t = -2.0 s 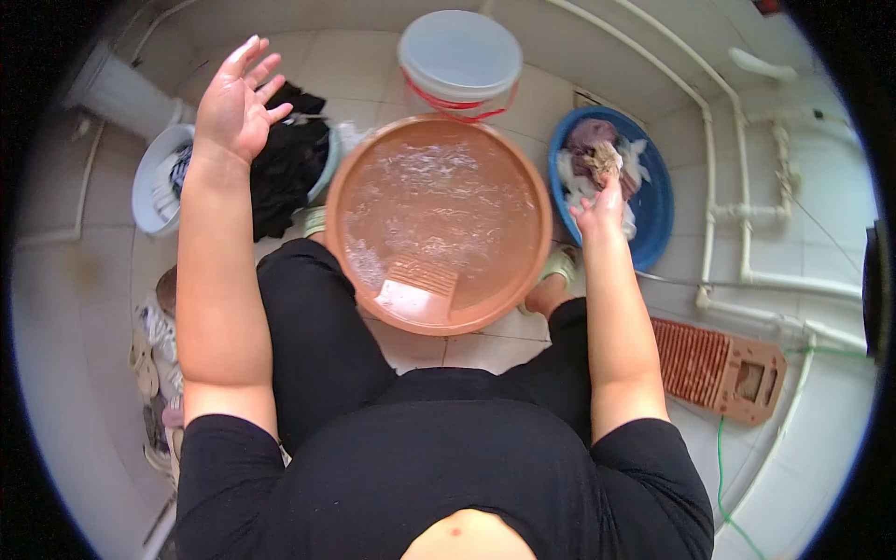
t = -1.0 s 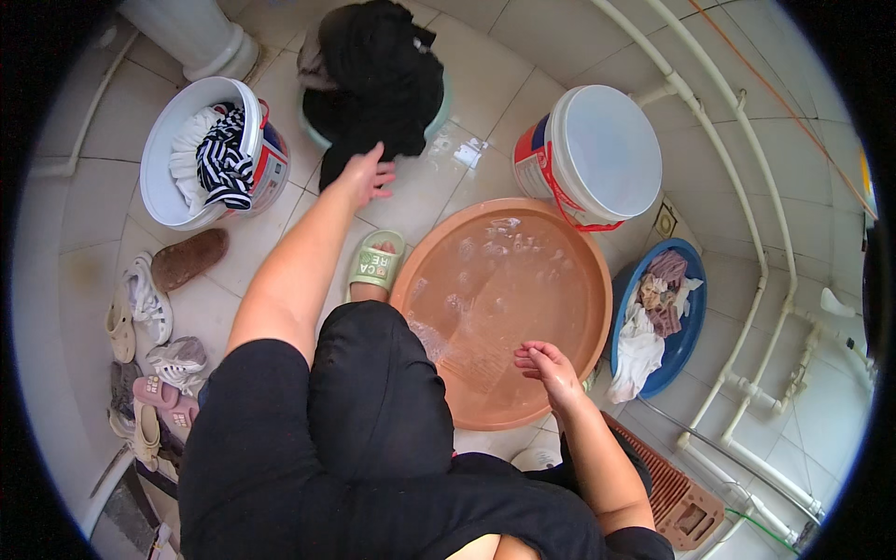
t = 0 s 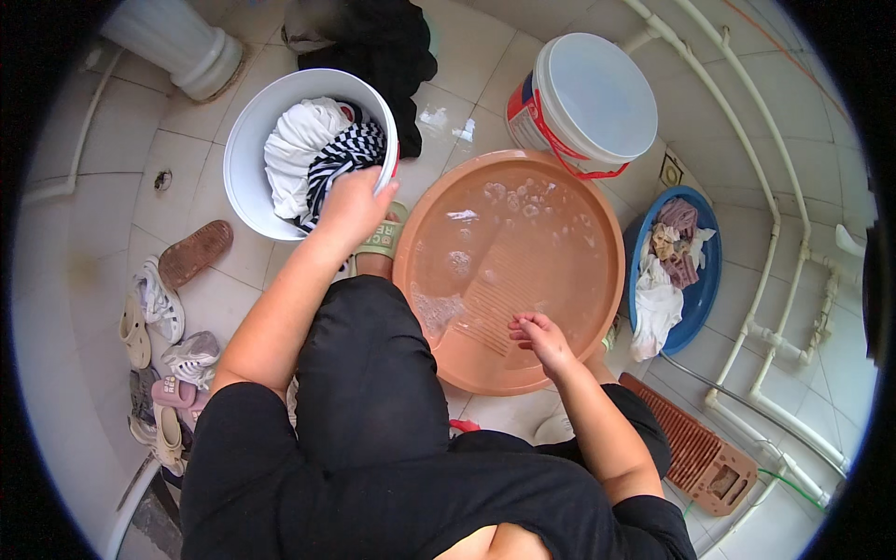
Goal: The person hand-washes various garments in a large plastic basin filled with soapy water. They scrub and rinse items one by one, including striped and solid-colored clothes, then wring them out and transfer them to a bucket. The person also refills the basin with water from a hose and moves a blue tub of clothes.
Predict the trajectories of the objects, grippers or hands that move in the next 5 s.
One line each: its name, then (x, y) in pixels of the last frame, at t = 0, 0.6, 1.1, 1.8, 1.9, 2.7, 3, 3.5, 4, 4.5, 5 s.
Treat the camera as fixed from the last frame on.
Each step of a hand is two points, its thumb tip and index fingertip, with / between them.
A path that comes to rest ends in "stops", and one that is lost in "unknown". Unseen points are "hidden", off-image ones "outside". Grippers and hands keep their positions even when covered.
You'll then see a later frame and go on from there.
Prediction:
black-and-white striped garment: (343, 165) (427, 189) (541, 239) (515, 244) (511, 242) (497, 267) (505, 250) (527, 270) (503, 263) (513, 245) (526, 265)
left hand: (395, 186)/(387, 178) (402, 200)/(396, 173) (479, 215)/(488, 205) (503, 232)/(484, 207) (504, 225)/(486, 200) (478, 256)/(499, 217) (505, 231)/(504, 195) (524, 246)/(522, 248) (505, 261)/(503, 243) (517, 203)/(500, 196) (522, 274)/(517, 267)
right hand: (521, 319)/(515, 319) (508, 262)/(509, 237) (576, 245)/(582, 233) (540, 234)/(555, 222) (540, 232)/(556, 222) (519, 280)/(531, 253) (538, 249)/(554, 242) (528, 292)/(537, 310) (518, 265)/(523, 264) (540, 236)/(546, 232) (517, 297)/(533, 295)

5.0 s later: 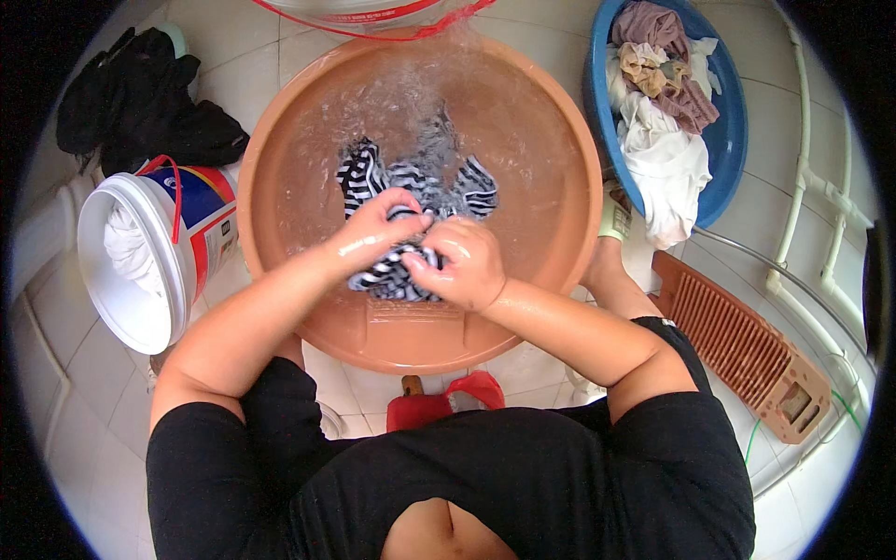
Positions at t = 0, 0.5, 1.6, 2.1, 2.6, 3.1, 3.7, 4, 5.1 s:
black-and-white striped garment: (412, 207) (420, 203) (425, 226) (421, 197) (413, 193) (432, 171) (409, 114) (456, 148) (477, 140)
left hand: (418, 216)/(413, 206) (404, 175)/(397, 160) (421, 235)/(411, 209) (390, 153)/(373, 157) (394, 221)/(393, 175) (389, 225)/(411, 154) (476, 470)/(477, 416) outside (358, 444)/(478, 418)
right hand: (409, 265)/(436, 248) (438, 175)/(443, 167) (429, 243)/(445, 216) (430, 172)/(446, 155) (458, 201)/(463, 164) (487, 247)/(492, 220) (588, 248)/(568, 206) (652, 275)/(465, 263) (719, 448)/(681, 431)

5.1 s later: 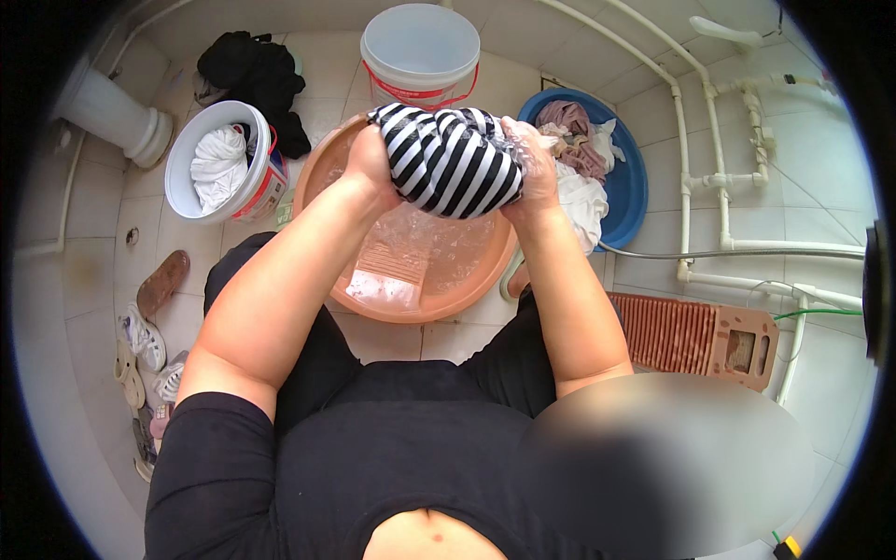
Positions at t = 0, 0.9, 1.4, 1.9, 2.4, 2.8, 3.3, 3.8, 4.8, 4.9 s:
black-and-white striped garment: (448, 161) (430, 238) (463, 128) (440, 35) (413, 70) stops
white garment: (218, 165) (218, 165) (218, 165) (226, 162) (221, 140) (332, 156) (409, 188) (398, 201) (402, 200) (396, 207)
left hand: (408, 115)/(438, 115) (442, 195)/(436, 200) (351, 93)/(356, 87) (231, 174)/(206, 174) (205, 142)/(211, 129) (283, 94)/(320, 74) (372, 197)/(375, 168) (376, 173)/(383, 179) (372, 213)/(379, 181) (371, 218)/(383, 189)
right hand: (511, 121)/(494, 121) (424, 243)/(446, 242) (492, 106)/(460, 93) (470, 27)/(452, 27) (402, 147)/(394, 153) (356, 143)/(351, 138) (446, 196)/(448, 173) (412, 191)/(420, 182) (419, 214)/(421, 185) (417, 214)/(423, 193)

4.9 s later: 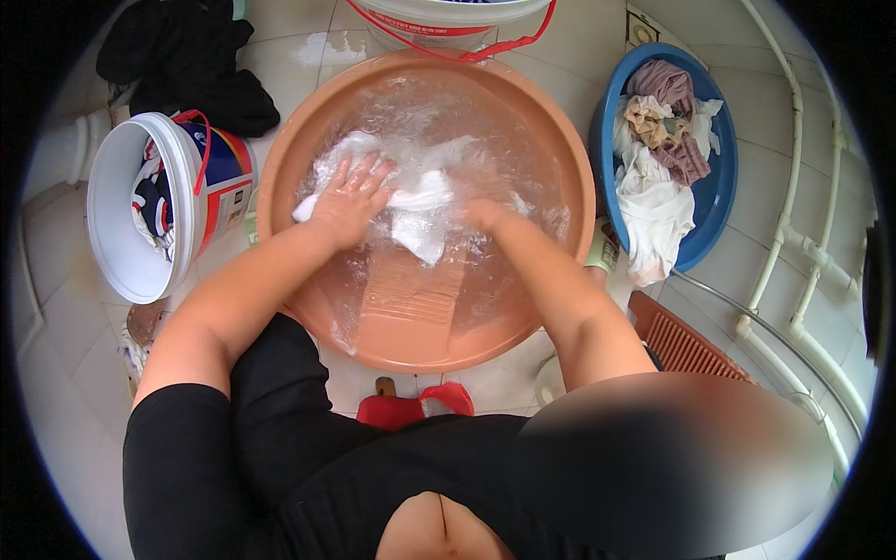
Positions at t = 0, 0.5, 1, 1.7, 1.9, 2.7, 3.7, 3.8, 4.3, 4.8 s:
white garment: (413, 196) (427, 213) (422, 178) (440, 220) (446, 259) (420, 169) (384, 152) (386, 169) (422, 171) (415, 179)
left hand: (377, 223)/(391, 175) (407, 189)/(411, 149) (407, 214)/(398, 150) (440, 274)/(468, 231) (394, 291)/(480, 252) (338, 149)/(342, 127) (362, 122)/(408, 137) (375, 133)/(415, 144) (378, 191)/(376, 151) (378, 176)/(377, 157)
right hand: (444, 212)/(451, 173) (434, 215)/(419, 208) (459, 196)/(461, 162) (494, 151)/(444, 155) (498, 171)/(423, 183) (510, 161)/(506, 160) (379, 214)/(369, 195) (361, 236)/(357, 217) (462, 181)/(468, 148) (462, 163)/(477, 152)

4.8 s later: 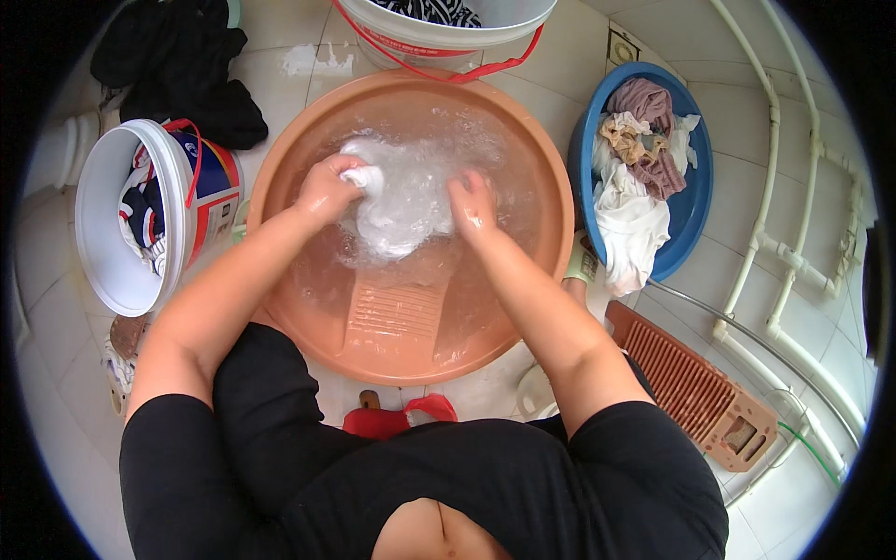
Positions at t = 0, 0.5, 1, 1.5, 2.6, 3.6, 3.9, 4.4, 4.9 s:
white garment: (399, 196) (432, 264) (368, 246) (383, 211) outside (451, 11) stops
navy and white garment with red trim: (143, 207) (143, 207) (143, 207) (143, 207) (143, 207) (171, 306) (258, 218) (388, 190) (407, 191)
left hand: (364, 193)/(363, 174) (372, 336)/(411, 323) (271, 168)/(373, 139) (341, 166)/(341, 160) (157, 131)/(143, 112) (353, 429)/(358, 380) (384, 357)/(416, 321) (331, 248)/(358, 203) (356, 231)/(352, 207)
right hand: (444, 181)/(459, 169) (456, 187)/(412, 190) (397, 207)/(336, 210) (433, 176)/(399, 175) (592, 24)/outside (304, 221)/(274, 214) (488, 207)/(419, 151) (473, 219)/(467, 182) (458, 203)/(466, 192)

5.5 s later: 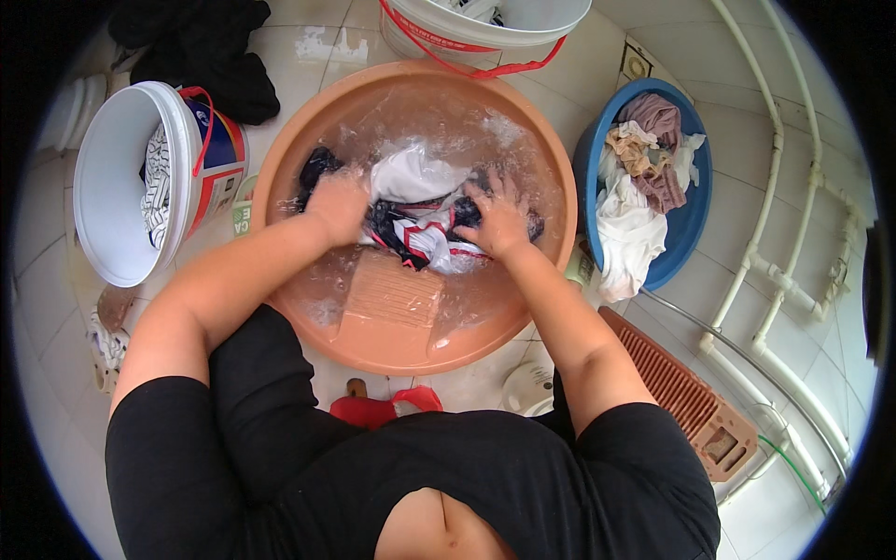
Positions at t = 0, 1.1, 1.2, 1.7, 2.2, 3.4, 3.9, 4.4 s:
navy and white garment with red trim: (417, 207) (410, 190) (407, 192) (447, 240) (423, 196) (421, 231) (387, 217) (401, 202)
left hand: (357, 218)/(362, 183) (372, 225)/(362, 177) (366, 220)/(356, 185) (457, 312)/(496, 268) (372, 201)/(375, 151) (360, 251)/(407, 193) (354, 173)/(399, 140) (363, 138)/(375, 141)
right hand: (463, 228)/(471, 187) (464, 234)/(475, 198) (464, 235)/(479, 196) (458, 235)/(459, 191) (477, 211)/(478, 167) (494, 185)/(438, 176) (462, 194)/(388, 197) (448, 187)/(441, 192)

